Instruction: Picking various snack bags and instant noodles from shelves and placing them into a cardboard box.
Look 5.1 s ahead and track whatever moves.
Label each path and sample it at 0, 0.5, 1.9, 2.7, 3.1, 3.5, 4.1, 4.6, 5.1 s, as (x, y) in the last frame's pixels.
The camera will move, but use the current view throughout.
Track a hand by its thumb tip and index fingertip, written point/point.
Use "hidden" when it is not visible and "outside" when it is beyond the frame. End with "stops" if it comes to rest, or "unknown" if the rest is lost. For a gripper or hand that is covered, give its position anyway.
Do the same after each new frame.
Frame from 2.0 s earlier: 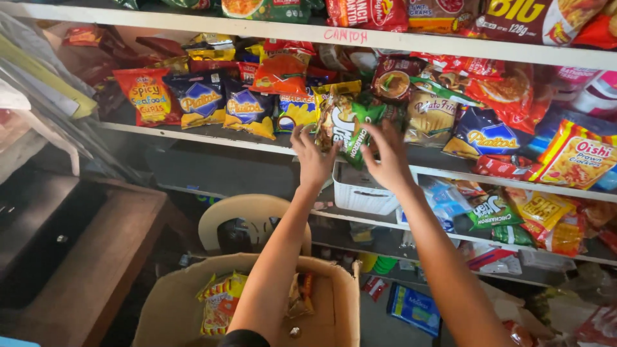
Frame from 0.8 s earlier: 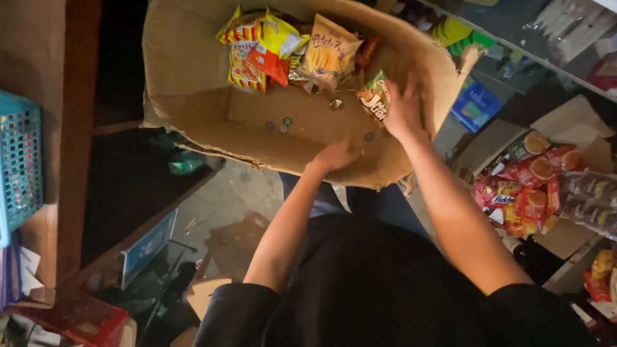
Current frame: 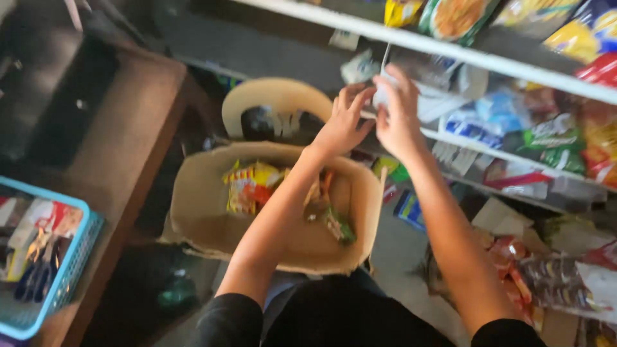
dark green instant noodle pack: (457, 16) outside (335, 202) (335, 208) stops
yellow Pillows snack bag: (402, 11) (402, 11) (402, 11) (402, 11) (402, 11) outside (336, 141) (336, 193) (337, 171)
left hand: (371, 122)/(372, 88) (435, 39)/outside (322, 215)/(325, 207) (336, 165)/(332, 148) (373, 42)/(379, 5) (394, 46)/(396, 25) (329, 159)/(330, 156) (328, 214)/(329, 207) (338, 212)/(333, 193)
right hand: (382, 107)/(377, 80) (427, 53)/(495, 15) (336, 201)/(336, 188) (352, 147)/(338, 140) (430, 28)/outside (423, 49)/(439, 19) (399, 102)/(398, 85) (339, 207)/(337, 196) (339, 201)/(338, 186)

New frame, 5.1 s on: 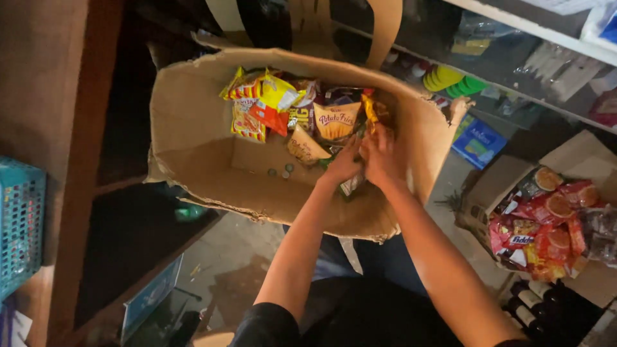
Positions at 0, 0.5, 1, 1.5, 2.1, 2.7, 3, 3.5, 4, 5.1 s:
yellow Pillows snack bag: (372, 110) (369, 117) (365, 127) stops
yellow-orange Potato Fries bag: hidden hidden hidden hidden (312, 56) (323, 150) (309, 115) (275, 119) (271, 148) (264, 142)
yellow-orange Potato Fries bag: (275, 104) (275, 104) (275, 104) (275, 104) (275, 104) (275, 104) (275, 104) (253, 144) (246, 151) (264, 157)
left hand: (366, 160)/(361, 134) (363, 130)/(368, 95) outside outside (307, 71)/(312, 35) (287, 171)/(290, 161) (285, 170)/(287, 161) (271, 152)/(269, 122) (267, 144)/(266, 120) (277, 167)/(284, 152)
right hand: (369, 149)/(370, 128) (376, 125)/(369, 90) outside outside (369, 94)/(391, 73) (348, 163)/(356, 159) (342, 134)/(340, 124) (316, 139)/(310, 132) (311, 167)/(300, 156) (301, 137)/(296, 121)

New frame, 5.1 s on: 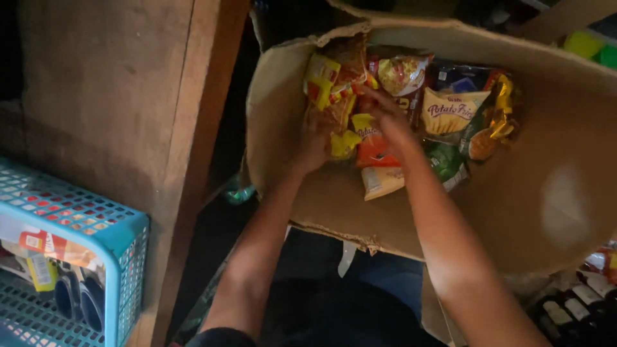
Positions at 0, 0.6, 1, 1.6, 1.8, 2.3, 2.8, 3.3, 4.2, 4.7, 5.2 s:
yellow-orange Potato Fries bag: (342, 144) (325, 143) (328, 137) (335, 147) (350, 138) (349, 139) (330, 144) hidden hidden hidden (284, 154)
beige Potato Fries bag: (384, 181) (384, 181) (384, 181) (393, 179) (407, 172) (418, 166) (368, 122) (360, 117) hidden hidden (334, 144)
striped Oishi prawn crackers bag: (342, 89) (412, 92) (342, 69) stops
left hand: (327, 144)/(338, 126) (336, 133)/(343, 111) (347, 153)/(348, 133) (347, 147)/(351, 124) (347, 146)/(352, 124) (330, 135)/(345, 119) (319, 131)/(323, 125) (325, 152)/(314, 115) unknown
right hand: (371, 112)/(363, 90) (439, 100)/(450, 96) (399, 100)/(398, 81) (390, 179)/(383, 147) (407, 163)/(406, 147) (426, 145)/(424, 138) (354, 155)/(355, 137) (349, 159)/(333, 139) unknown

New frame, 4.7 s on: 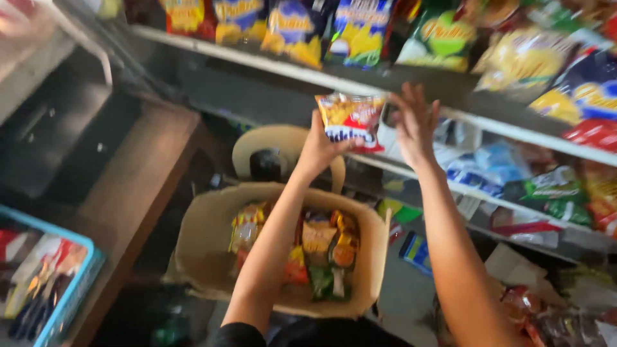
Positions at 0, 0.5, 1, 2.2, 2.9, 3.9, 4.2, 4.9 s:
red Chippy snack bag: (351, 122) (308, 244) stops
blue and yellow crackers bag: (361, 29) (361, 29) (361, 29) (361, 29) (329, 129) (334, 205) (336, 210) (304, 228)
left hand: (360, 141)/(335, 111) (317, 257)/(315, 246) (319, 262)/(289, 240) (336, 104)/(340, 66) (321, 139)/(330, 131) (330, 254)/(317, 232) (325, 249)/(313, 228) (302, 118)/(299, 89)
right hand: (391, 124)/(394, 97) (322, 246)/(324, 236) (345, 230)/(349, 220) (361, 72)/(364, 51) (372, 169)/(360, 154) (350, 228)/(352, 211) (333, 233)/(335, 210) (316, 59)/(314, 31)

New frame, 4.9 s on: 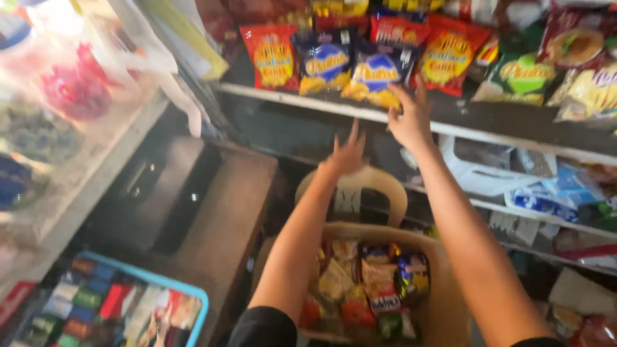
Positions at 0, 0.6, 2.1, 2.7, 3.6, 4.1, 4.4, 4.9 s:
navy Piattos chips bag: (377, 74) (373, 121) (343, 276) (343, 276) (343, 276) (323, 274) (315, 273) (306, 272)
navy Piattos chips bag: (324, 64) (324, 64) (324, 64) (348, 77) (353, 233) (335, 266) (328, 274) (357, 280)
left hand: (370, 162)/(363, 135) (351, 145)/(357, 139) (354, 155)/(349, 134) (355, 95)/(312, 72) (346, 271)/(347, 266) (328, 290)/(324, 270) (314, 279)/(308, 260) (327, 301)/(333, 281)
right hand: (391, 109)/(391, 84) (401, 151)/(392, 141) (367, 162)/(367, 135) (365, 155)/(377, 116) (361, 241)/(373, 223) (366, 262)/(351, 246) (341, 289)/(338, 261) (363, 279)/(362, 257)

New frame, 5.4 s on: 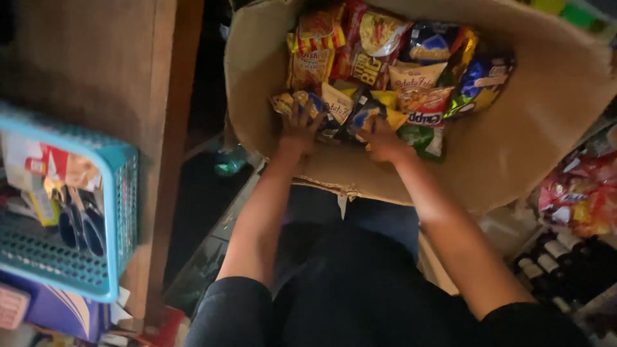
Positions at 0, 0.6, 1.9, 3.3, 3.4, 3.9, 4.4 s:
navy Piattos chips bag: (301, 109) (259, 216) (259, 216) (259, 216) (259, 216) hidden hidden
navy Piattos chips bag: (370, 119) (335, 209) (335, 209) (335, 209) (335, 209) hidden hidden
red Spicy Seafood Curls bag: hidden hidden outside (382, 148) (382, 148) (382, 148) hidden
left hand: (310, 158)/(323, 114) outside outside outside unknown
right hand: (368, 155)/(353, 129) (505, 3)/outside outside outside unknown

